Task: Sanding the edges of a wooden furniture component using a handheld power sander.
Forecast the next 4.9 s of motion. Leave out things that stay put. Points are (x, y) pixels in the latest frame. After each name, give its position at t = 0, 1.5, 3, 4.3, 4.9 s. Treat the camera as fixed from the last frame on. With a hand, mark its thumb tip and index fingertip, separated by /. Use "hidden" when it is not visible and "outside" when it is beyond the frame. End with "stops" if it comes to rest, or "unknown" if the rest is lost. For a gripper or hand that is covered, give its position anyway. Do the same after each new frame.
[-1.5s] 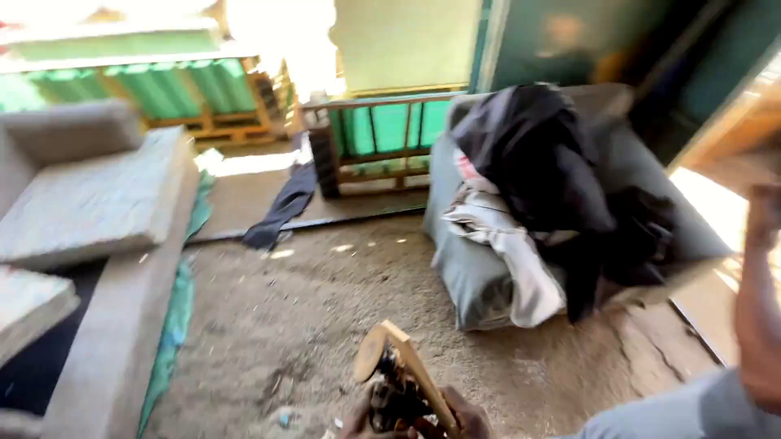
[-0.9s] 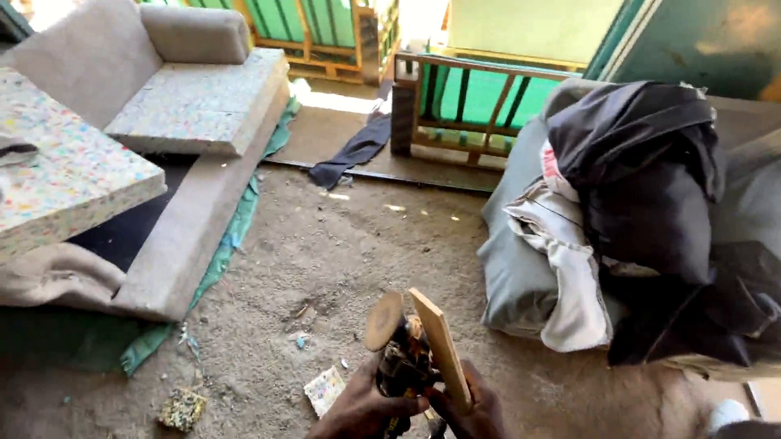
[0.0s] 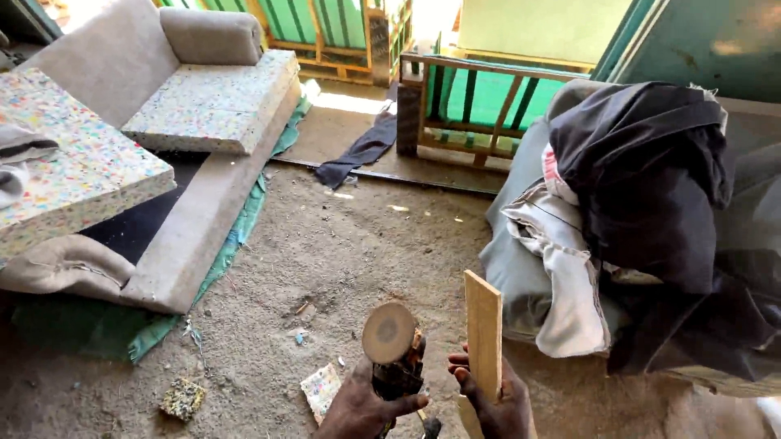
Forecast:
angle grinder with sanding disc: (395, 363) (380, 397) (405, 407) stops
flat wooden piece with rounded end: (483, 348) (571, 377) (578, 280) (535, 276) (524, 269)
left hand: (428, 399)/(407, 368) (350, 399)/(341, 408) outside/(393, 428) outside/(395, 434) outside/(392, 429)
right hand: (459, 368)/(456, 357) (575, 360)/(556, 358) (494, 342)/(512, 345) (481, 349)/(503, 343) (484, 342)/(497, 327)

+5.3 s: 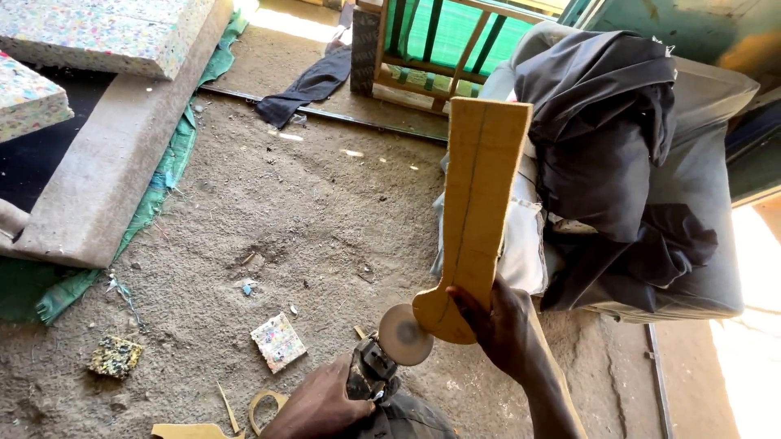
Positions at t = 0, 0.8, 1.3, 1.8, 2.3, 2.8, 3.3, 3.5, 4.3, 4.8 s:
flat wooden piece with rounded end: (476, 222) (430, 225) (412, 232) (390, 248) (398, 269) (522, 243) (567, 270) (567, 270) (528, 258) (483, 247)
left hand: (373, 406)/(356, 377) (376, 411)/(359, 380) (376, 414)/(362, 380) (378, 417)/(359, 391) (378, 416)/(360, 387) (378, 408)/(363, 377) (377, 408)/(373, 379) (375, 408)/(372, 383) (374, 411)/(367, 391) (372, 410)/(368, 393)
right hand: (452, 297)/(467, 277) (441, 296)/(458, 279) (434, 298)/(448, 281) (420, 301)/(441, 291) (426, 310)/(440, 303) (520, 258)/(517, 241) (478, 319)/(522, 286) (470, 320)/(513, 287) (457, 325)/(486, 300) (458, 327)/(485, 297)

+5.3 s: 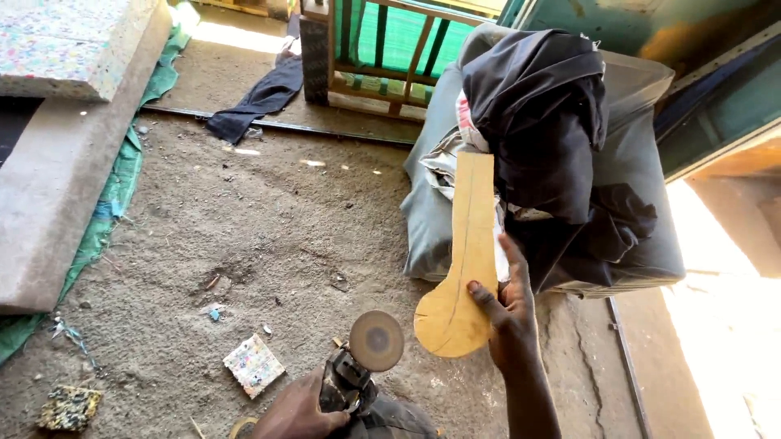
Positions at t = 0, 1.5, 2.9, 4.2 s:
flat wooden piece with rounded end: (469, 262) (503, 286) (439, 346) (437, 347)
left hand: (350, 414)/(335, 382) (342, 418)/(318, 386) (353, 422)/(344, 400) (348, 421)/(333, 411)
right hand: (473, 283)/(501, 236) (509, 306)/(504, 282) (446, 380)/(460, 378) (442, 375)/(442, 363)

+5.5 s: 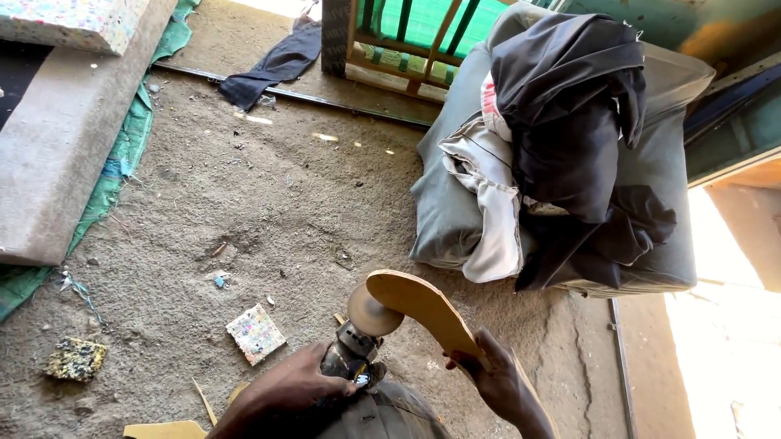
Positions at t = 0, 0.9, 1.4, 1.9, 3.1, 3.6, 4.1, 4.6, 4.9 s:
flat wooden piece with rounded end: (449, 329) (447, 325) (450, 326) (469, 313) (443, 325) (448, 328) (442, 326) (459, 329) (448, 331)
right hand: (454, 358)/(449, 344) (452, 352)/(449, 338) (451, 353)/(451, 343) (468, 337)/(463, 319) (445, 350)/(442, 339) (451, 351)/(447, 337) (445, 351)/(441, 339) (464, 355)/(458, 347) (450, 359)/(450, 345)

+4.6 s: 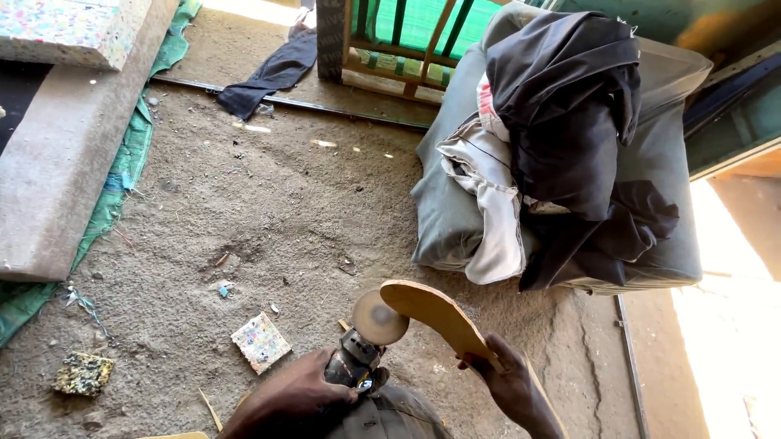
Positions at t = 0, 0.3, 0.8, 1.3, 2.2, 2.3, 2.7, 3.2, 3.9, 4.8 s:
angle grinder with sanding disc: (356, 352) (358, 352) (356, 354) (357, 356) (329, 385) (321, 388) (287, 407) (268, 411) (266, 414) (266, 417)
flat wooden piece with rounded end: (461, 334) (450, 337) (484, 323) (481, 335) (424, 359) (413, 360) (375, 380) (355, 386) (357, 390) (349, 394)
left hand: (356, 396)/(351, 381) (359, 396)/(358, 377) (357, 397)/(350, 383) (356, 401)/(356, 384) (324, 432)/(310, 405) (315, 438)/(297, 407) outside/(271, 425) outside outside/(249, 436) outside
right hand: (466, 360)/(460, 352) (452, 364)/(453, 350) (497, 346)/(480, 331) (479, 356)/(479, 317) (456, 396)/(442, 347) (443, 398)/(434, 347) (403, 420)/(396, 367) (379, 427)/(378, 374) (379, 434)/(380, 381) (369, 435)/(370, 385)

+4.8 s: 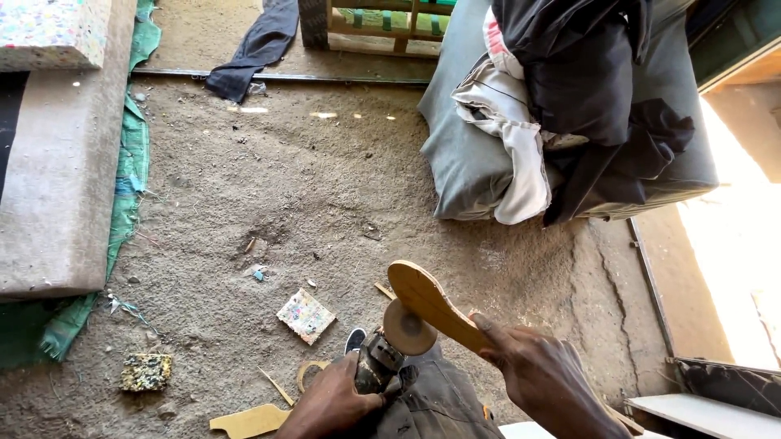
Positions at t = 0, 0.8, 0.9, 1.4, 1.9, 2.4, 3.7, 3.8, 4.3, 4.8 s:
flat wooden piece with rounded end: (455, 324) (458, 325) (458, 325) (455, 326) (453, 324) (448, 323) (435, 319) stops
right hand: (483, 355)/(473, 313) (496, 361)/(480, 316) (497, 361)/(480, 317) (490, 361)/(474, 316) (472, 355)/(470, 313) (466, 353)/(462, 315) (451, 352)/(447, 305) (452, 349)/(451, 306) stops

